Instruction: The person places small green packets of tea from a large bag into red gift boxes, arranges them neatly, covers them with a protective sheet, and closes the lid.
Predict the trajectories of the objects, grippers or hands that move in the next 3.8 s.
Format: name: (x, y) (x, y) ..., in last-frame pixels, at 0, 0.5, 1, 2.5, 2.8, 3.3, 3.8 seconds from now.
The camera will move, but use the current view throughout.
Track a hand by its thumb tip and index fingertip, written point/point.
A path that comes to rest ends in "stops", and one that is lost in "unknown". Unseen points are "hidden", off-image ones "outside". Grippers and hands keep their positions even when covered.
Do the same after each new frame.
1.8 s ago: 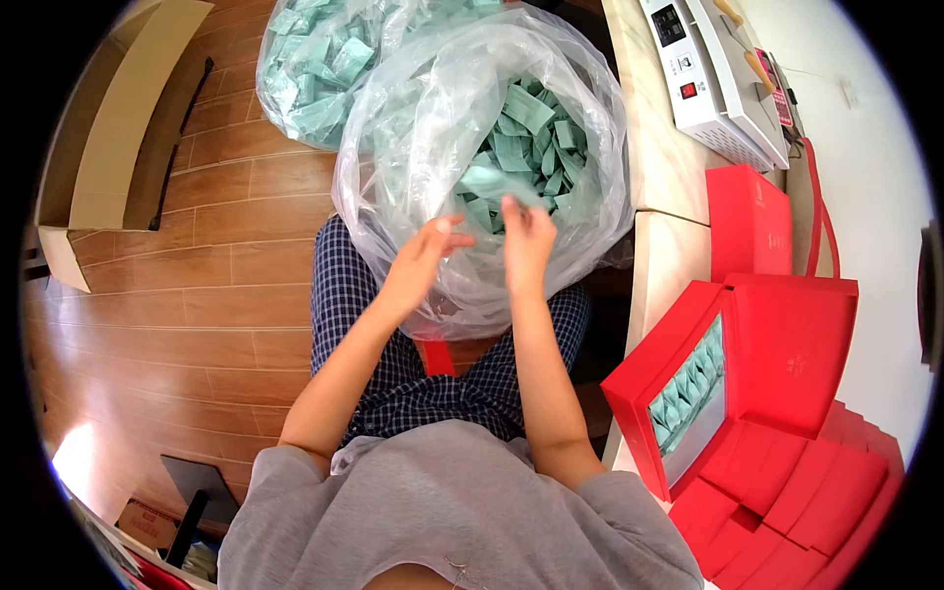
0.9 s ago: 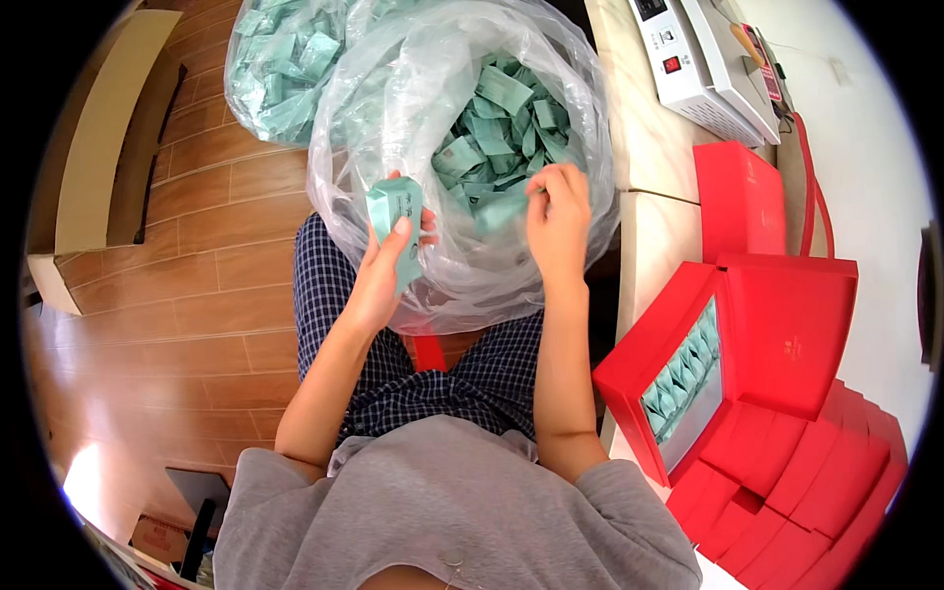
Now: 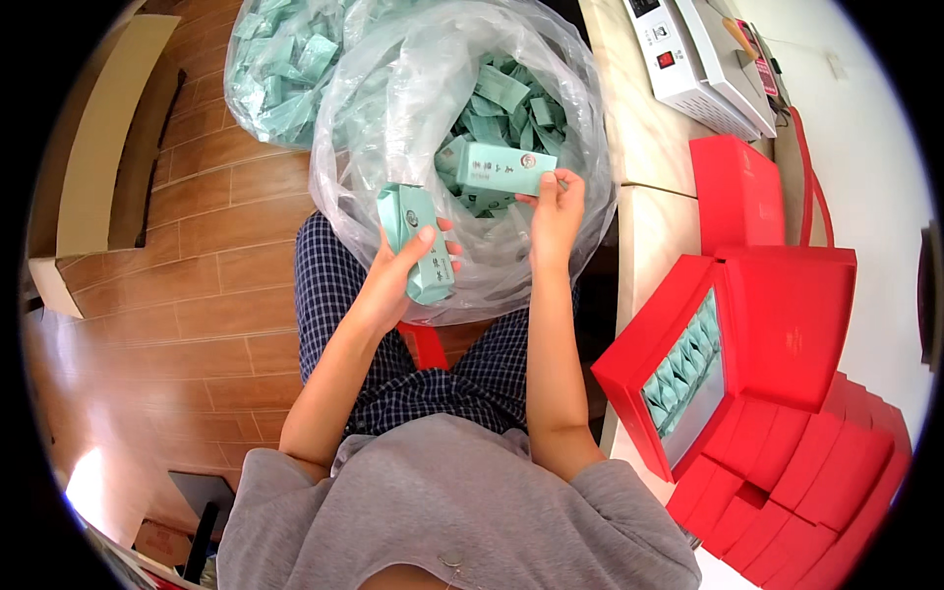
bunch of green tea packets: (417, 243) (398, 223) (398, 228) (708, 382) stops
left hand: (433, 228)/(428, 212) (414, 214)/(393, 190) (407, 216)/(405, 194) (629, 409)/(647, 379) (618, 388)/(634, 360) (462, 230)/(463, 200) (473, 216)/(470, 189)
right hand: (543, 174)/(548, 170) (505, 204)/(509, 186) (535, 171)/(532, 162) (686, 385)/(725, 372) (697, 411)/(736, 400) (508, 238)/(519, 224) (531, 113)/(537, 111)

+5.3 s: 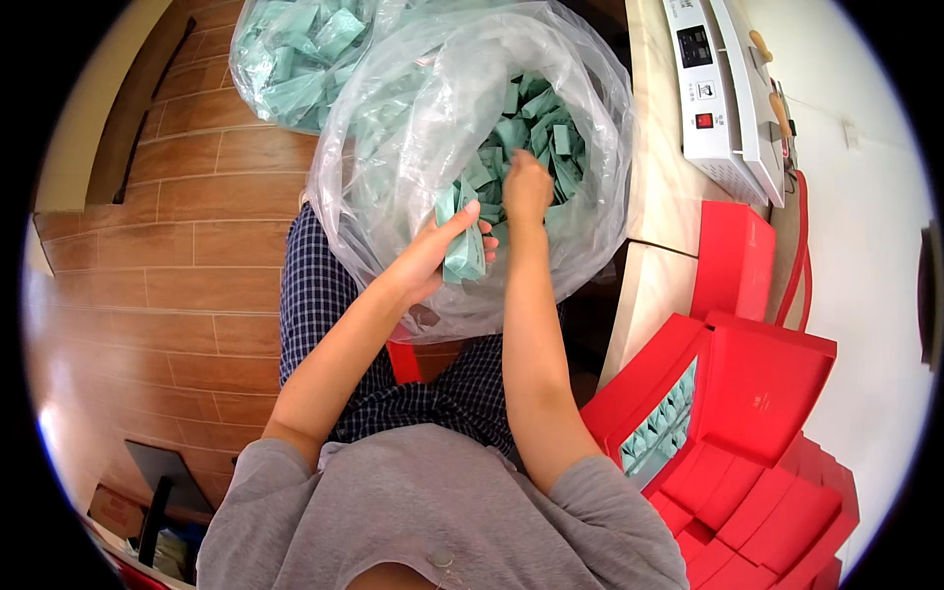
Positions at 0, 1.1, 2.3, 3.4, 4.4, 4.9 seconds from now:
large open clear plastic bag of tea packets: (475, 170) (475, 170) (475, 170) (475, 170) (410, 248) (457, 243)
bunch of green tea packets: (462, 233) (413, 250) (662, 475) (661, 450) stops
left hand: (474, 202)/(478, 211) (420, 234)/(420, 201) (605, 493)/(641, 471) (509, 272)/(518, 245) (380, 304)/(362, 298) (445, 344)/(442, 338)
right hand: (507, 165)/(519, 153) (565, 200)/(561, 198) (643, 474)/(670, 464) (539, 392)/(550, 386) (525, 320)/(508, 332) (490, 288)/(526, 268)

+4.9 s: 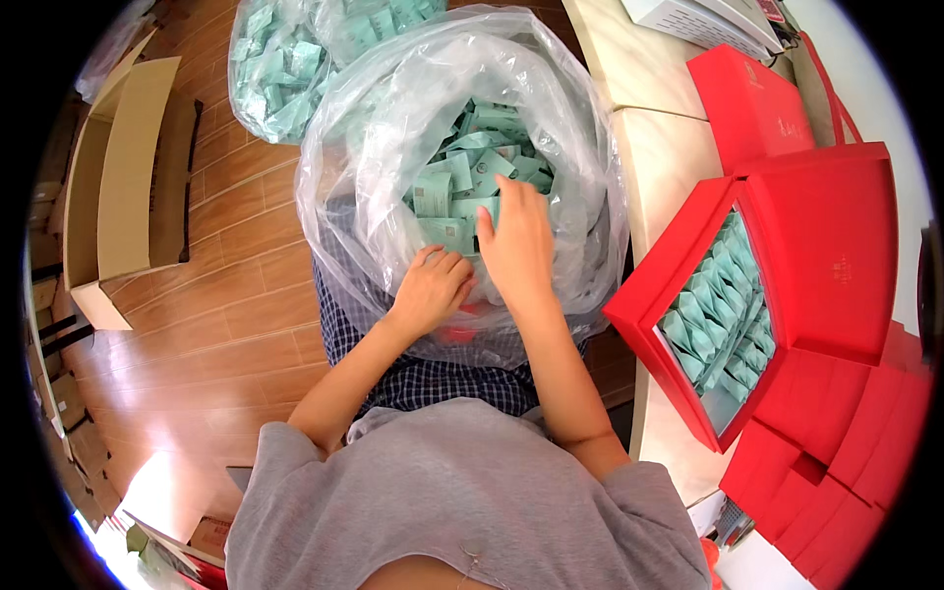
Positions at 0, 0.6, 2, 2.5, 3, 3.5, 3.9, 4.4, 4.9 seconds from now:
bunch of green tea packets: hidden hidden (411, 254) (396, 253) (383, 242) (513, 266) (673, 448) (717, 384) (726, 403)
left hand: (470, 280)/(466, 273) (446, 246)/(448, 208) (388, 223)/(426, 228) (391, 240)/(411, 229) (390, 234)/(389, 210) (535, 296)/(542, 229) (636, 496)/(716, 420) (643, 414)/(666, 392) (580, 347)/(593, 343)
right hand: (490, 207)/(518, 177) (500, 236)/(498, 211) (493, 186)/(499, 177) (447, 228)/(457, 193) (476, 230)/(490, 205) (590, 325)/(594, 279) (693, 477)/(706, 433) (708, 399)/(747, 378) (756, 409)/(762, 400)

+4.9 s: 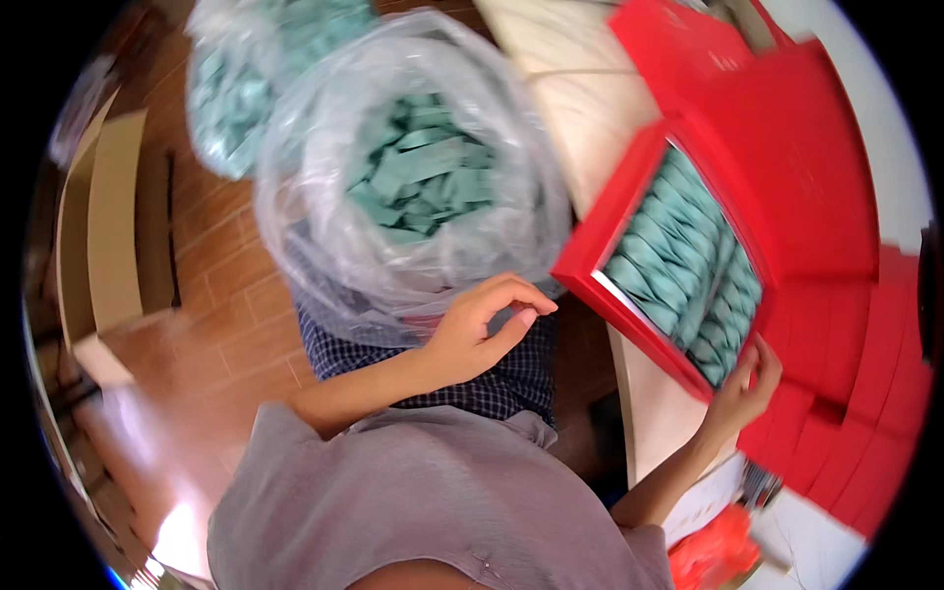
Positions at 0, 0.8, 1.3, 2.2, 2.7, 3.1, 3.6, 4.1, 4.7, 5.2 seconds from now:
bunch of green tea packets: hidden (385, 221) (395, 244) (766, 366) (707, 354) (702, 347) (702, 343) (702, 343) (677, 336) (664, 338)
left hand: (527, 315)/(539, 308) (366, 199)/(394, 194) (380, 211)/(398, 204) (696, 340)/(729, 294) (688, 300)/(723, 311) (680, 341)/(707, 339) (706, 307)/(714, 301) (692, 292)/(702, 292) (670, 340)/(682, 336) (710, 294)/(718, 292)
right hand: (748, 348)/(752, 337) (418, 210)/(407, 204) (438, 145)/(442, 124) (754, 400)/(770, 388) (721, 376)/(734, 357) (702, 373)/(717, 353) (705, 374)/(718, 351) (711, 360)/(719, 341) (704, 354)/(715, 339) (720, 335)/(733, 310)

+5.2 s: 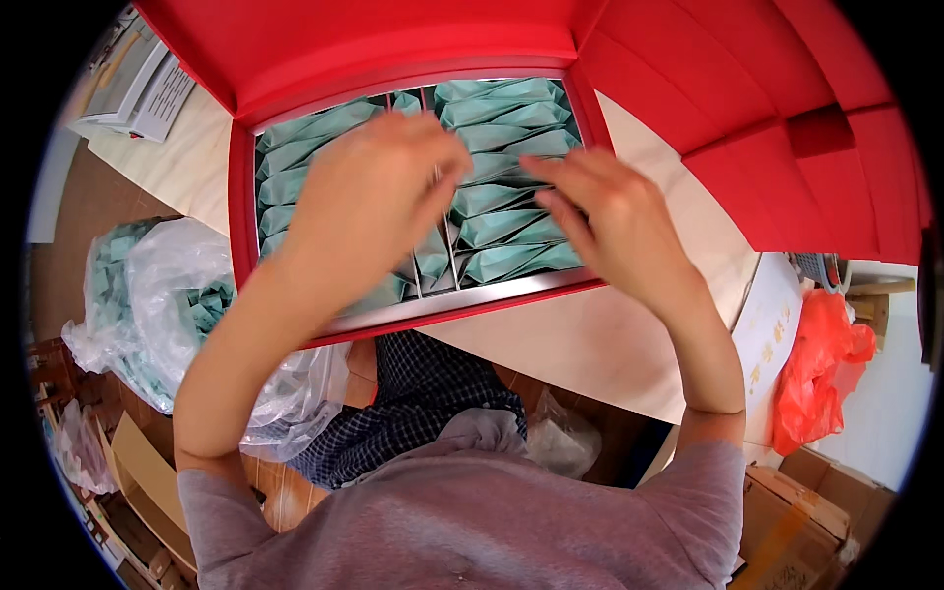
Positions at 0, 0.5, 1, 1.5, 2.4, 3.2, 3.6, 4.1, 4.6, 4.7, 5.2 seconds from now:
translucent sheet with gold lettering: (770, 327) (770, 327) (770, 327) (770, 327) (770, 327) (770, 327) (759, 342) (761, 346) (825, 339) (811, 341) (765, 348)
left hand: (448, 196)/(454, 182) (424, 126)/(434, 116) (428, 126)/(430, 116) (503, 144)/(514, 86) (533, 208)/(563, 149) (524, 241)/(570, 199) (531, 245)/(573, 198) (534, 245)/(573, 194) (543, 198)/(569, 141) (544, 224)/(574, 164) (499, 267)/(542, 214)
right hand: (543, 208)/(522, 166) (498, 183)/(491, 119) (491, 180)/(483, 124) (576, 92)/(563, 70) (600, 174)/(584, 163) (644, 240)/(647, 218) (713, 345)/(741, 361) (719, 347)/(722, 360) (802, 378)/(795, 398) (781, 366)/(778, 384) (729, 355)/(726, 362)

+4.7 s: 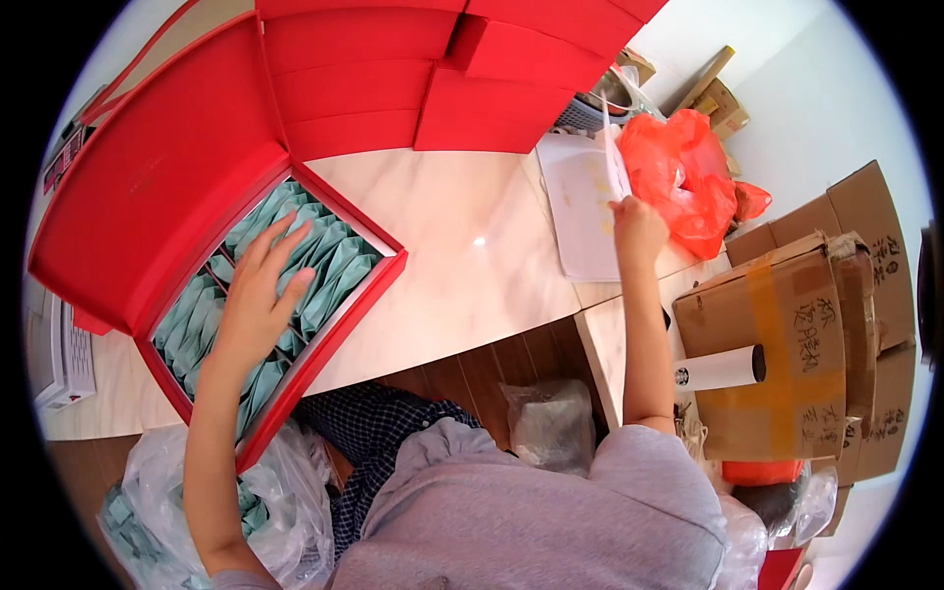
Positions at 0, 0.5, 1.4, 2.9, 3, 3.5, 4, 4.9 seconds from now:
red gift box with hinged lid: (224, 271) (224, 271) (224, 271) (224, 268) (236, 300) (260, 312) (286, 364) (93, 217)
translucent sheet with gold lettering: (615, 165) (596, 207) (229, 270) (250, 307) (250, 307) hidden hidden hidden
left hand: (308, 273)/(303, 227) (307, 315)/(306, 268) (125, 403)/(136, 371) (52, 317)/(73, 271) (65, 335)/(91, 292) (159, 325)/(141, 308) (198, 466)/(193, 455) (187, 361)/(155, 355)
right hand: (613, 205)/(625, 217) (575, 237)/(581, 244) (333, 324)/(318, 319) (332, 60)/(304, 81) (341, 76)/(317, 114) (326, 194)/(335, 158) (425, 344)/(424, 347) (113, 172)/(121, 184)

